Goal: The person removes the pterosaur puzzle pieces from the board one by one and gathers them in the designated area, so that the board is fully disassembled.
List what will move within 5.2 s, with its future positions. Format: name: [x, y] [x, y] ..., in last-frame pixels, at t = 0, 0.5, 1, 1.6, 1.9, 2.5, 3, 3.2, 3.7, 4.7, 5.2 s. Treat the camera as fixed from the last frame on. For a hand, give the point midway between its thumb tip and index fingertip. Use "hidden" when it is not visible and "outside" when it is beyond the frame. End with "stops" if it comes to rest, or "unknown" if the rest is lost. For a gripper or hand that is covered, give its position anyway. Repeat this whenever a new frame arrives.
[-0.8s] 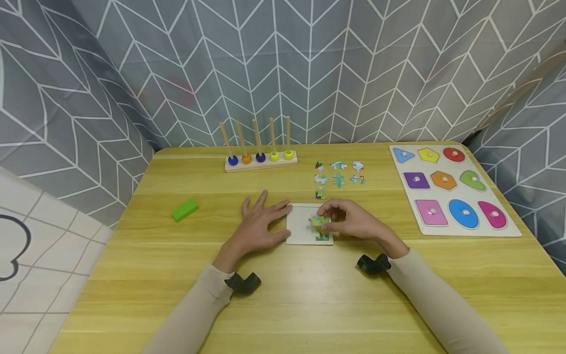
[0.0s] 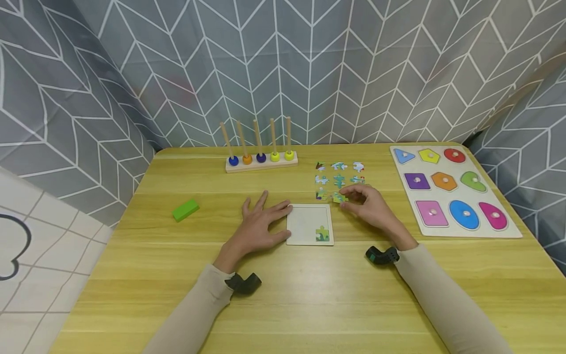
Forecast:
green jigsaw corner piece: [323, 234] [323, 234] [323, 234] [323, 234] [323, 234] [323, 234] [323, 234] [322, 234] [323, 233] [321, 232] [329, 221]
right hand: [339, 200] [341, 198] [343, 198] [343, 196] [343, 195] [331, 204] [316, 231] [315, 240] [317, 241] [315, 237] [325, 222]

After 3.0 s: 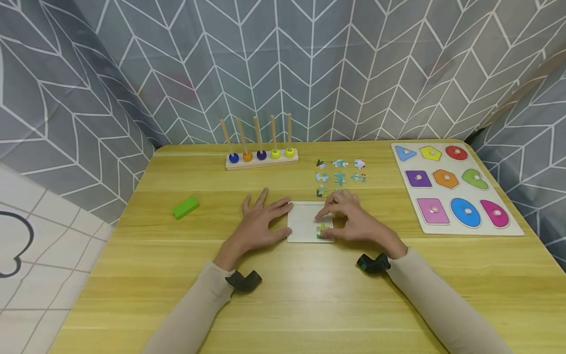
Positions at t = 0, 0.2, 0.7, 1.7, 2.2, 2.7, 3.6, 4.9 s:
green jigsaw corner piece: [322, 231] [323, 232] [324, 231] [321, 230] [330, 219] [359, 195] stops
right hand: [317, 229] [316, 238] [317, 239] [315, 235] [325, 220] [355, 196] [359, 193] [359, 193]

